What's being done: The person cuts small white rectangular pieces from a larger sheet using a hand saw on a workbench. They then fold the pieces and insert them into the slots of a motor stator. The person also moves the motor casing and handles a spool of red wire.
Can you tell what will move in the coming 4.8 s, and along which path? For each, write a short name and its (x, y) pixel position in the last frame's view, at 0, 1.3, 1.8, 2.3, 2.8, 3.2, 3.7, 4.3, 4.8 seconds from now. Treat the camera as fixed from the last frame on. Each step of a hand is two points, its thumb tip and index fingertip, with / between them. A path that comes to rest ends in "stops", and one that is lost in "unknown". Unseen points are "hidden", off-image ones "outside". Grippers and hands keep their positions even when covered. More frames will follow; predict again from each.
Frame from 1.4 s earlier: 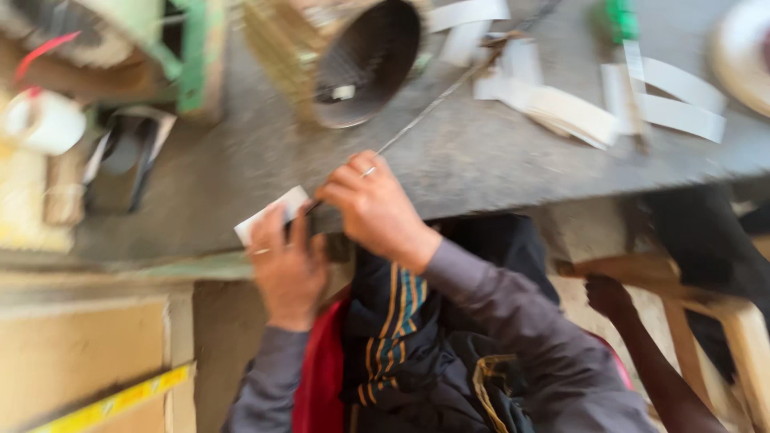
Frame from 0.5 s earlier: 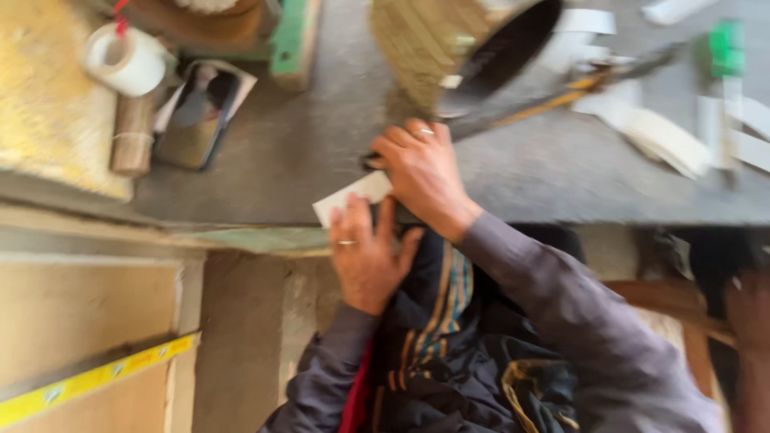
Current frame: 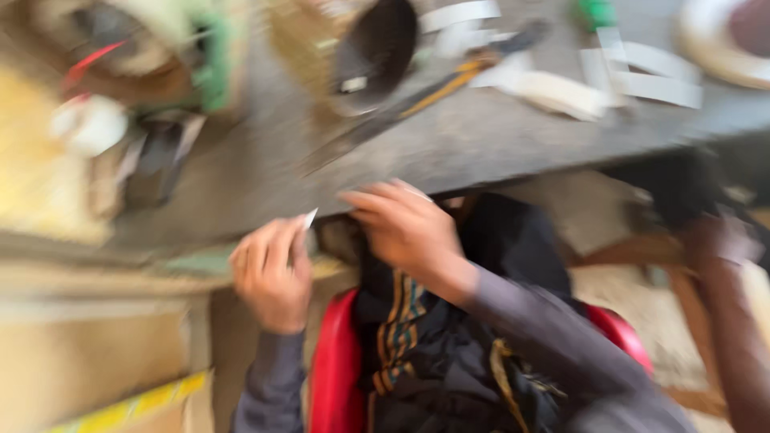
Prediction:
white insulation paper strip: (306, 221) hidden (383, 239) (417, 179) (412, 114) (368, 99) (369, 109) (377, 158) (366, 161)
right hand: (376, 227)/(365, 206) (449, 396)/(441, 371) (471, 296)/(466, 285) (438, 168)/(412, 174) (412, 130)/(417, 109) (364, 110)/(368, 93) (371, 129)/(368, 75) (407, 169)/(399, 152) (399, 178)/(398, 161)

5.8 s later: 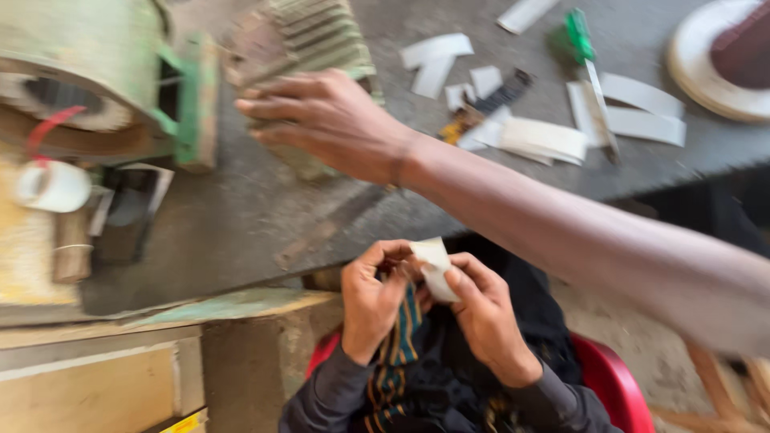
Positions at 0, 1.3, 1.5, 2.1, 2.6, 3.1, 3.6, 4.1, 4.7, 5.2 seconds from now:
white insulation paper strip: (436, 268) (516, 285) (495, 296) (438, 366) (464, 432) (469, 422) (416, 398) (414, 222) (427, 239) (357, 409)
finned motor stator casing: (303, 82) (303, 82) (303, 82) (303, 82) (303, 82) (303, 82) (303, 82) (303, 82) (329, 73) (316, 112)
left hand: (425, 262)/(417, 243) (496, 258)/(497, 254) (477, 271)/(480, 269) (400, 349)/(403, 338) (435, 382)/(429, 361) (445, 400)/(443, 385) (403, 372)/(404, 364) (266, 126)/(193, 66) (296, 39)/(263, 7) (308, 161)/(276, 136)
right hand: (441, 274)/(427, 262) (531, 276)/(505, 272) (511, 284)/(495, 283) (458, 368)/(448, 371) (463, 409)/(460, 390) (468, 426)/(460, 383) (423, 404)/(409, 366) (411, 223)/(407, 190) (424, 245)/(419, 213) (400, 357)/(389, 336)

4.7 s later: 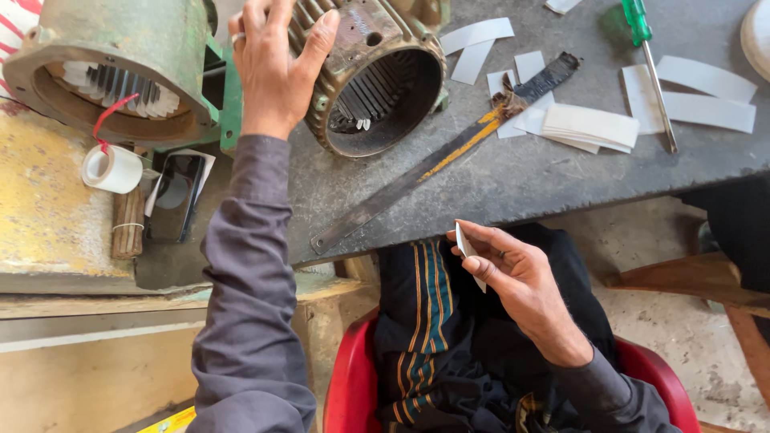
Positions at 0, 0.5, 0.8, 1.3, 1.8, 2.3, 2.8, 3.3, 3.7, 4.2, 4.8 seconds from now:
white insulation paper strip: (469, 255) (384, 422) hidden hidden hidden hidden (469, 325) (481, 328) (491, 336) (481, 353) (435, 341)
finned motor stator casing: (367, 66) (338, 104) stops
left hand: (335, 30)/outside (346, 168)/(313, 141) (399, 338)/(394, 331) (403, 382)/(407, 374) (378, 389)/(376, 361) (399, 370)/(391, 356) unknown
right hand: (465, 259)/(459, 223) (430, 370)/(419, 348) (451, 359)/(447, 351) (442, 371)/(439, 361) (452, 373)/(448, 363) (574, 290)/(568, 284) (468, 336)/(473, 304) (483, 346)/(484, 309) (492, 357)/(475, 303) (471, 368)/(474, 331) (479, 366)/(476, 336)

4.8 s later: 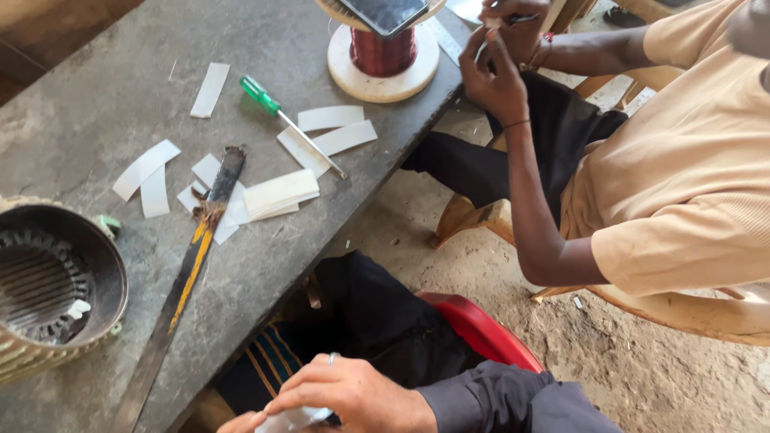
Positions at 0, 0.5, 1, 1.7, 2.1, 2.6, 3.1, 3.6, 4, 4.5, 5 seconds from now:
white insulation paper strip: (292, 420) (306, 423) (305, 381) (315, 361) (293, 390) (295, 418) (289, 413) (282, 410) (160, 326) (117, 282) (114, 286)
finned motor stator casing: (46, 286) (46, 286) (46, 286) (46, 286) (46, 286) (46, 286) (46, 286) (46, 286) (46, 286) (40, 294) (74, 304)
left hand: (276, 413)/(251, 395) (274, 394)/(242, 377) (294, 431)/(266, 402) (261, 415)/(249, 394) (285, 432)/(251, 390) outside/(266, 406) outside/(263, 408) (255, 428)/(254, 412) (110, 408)/(88, 388) outside outside
right hand: (306, 429)/(277, 411) (299, 431)/(274, 418) (329, 359)/(282, 370) (332, 326)/(285, 321) (310, 411)/(273, 363) outside/(273, 396) (277, 431)/(268, 402) (260, 423)/(253, 406) (155, 332)/(152, 320) (109, 287)/(103, 279) (104, 289)/(100, 282)

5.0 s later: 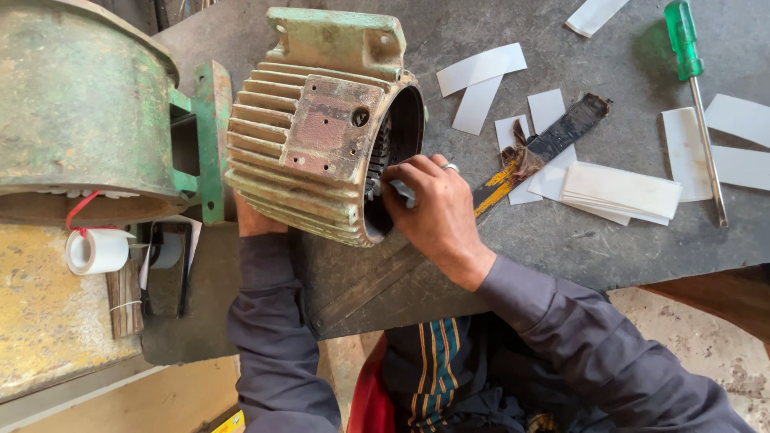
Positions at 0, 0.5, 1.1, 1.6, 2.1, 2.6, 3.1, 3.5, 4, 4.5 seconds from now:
finned motor stator casing: (322, 142) (321, 144) (324, 144) (324, 142) (324, 144) (320, 147) (305, 159) (312, 159) (327, 150) (331, 148)
left hand: (248, 161)/(266, 139) (271, 175)/(277, 150) (310, 190)/(293, 159) (295, 176)/(279, 144) (291, 173)/(272, 142) (299, 183)/(282, 150) (284, 196)/(264, 167) (290, 199)/(273, 168) (304, 189)/(291, 159) (304, 184)/(291, 155)
right hand: (389, 187)/(389, 177) (397, 205)/(383, 168) (398, 197)/(398, 172) (408, 199)/(411, 173) (424, 189)/(427, 164) (417, 179)/(416, 175) (421, 175)/(418, 170) (416, 180)/(417, 170) (418, 175)/(418, 168) (414, 174)/(414, 169)

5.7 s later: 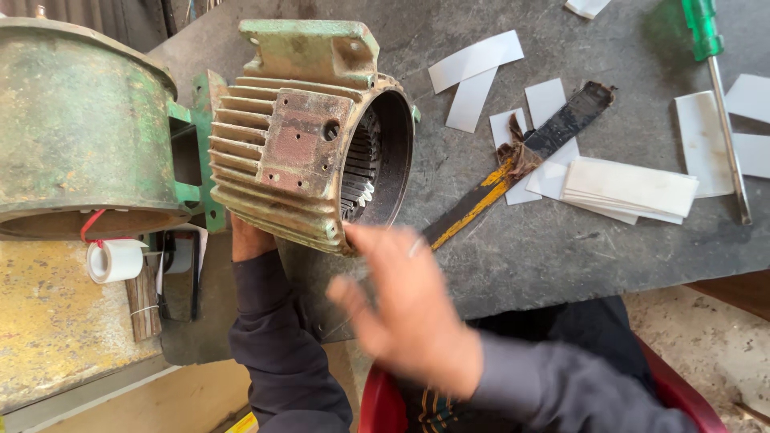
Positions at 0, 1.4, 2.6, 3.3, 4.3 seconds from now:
finned motor stator casing: (310, 150) (299, 148) (385, 126) (395, 127) (393, 132)
left hand: (281, 186)/(267, 161) (268, 166)/(269, 141) (231, 169)/(223, 170) (328, 213)/(324, 209) (326, 215)/(325, 213)
right hand: (344, 277)/(368, 217) (317, 266)/(344, 247) (442, 118)/(441, 120) (456, 120)/(446, 117) (455, 124)/(444, 120)

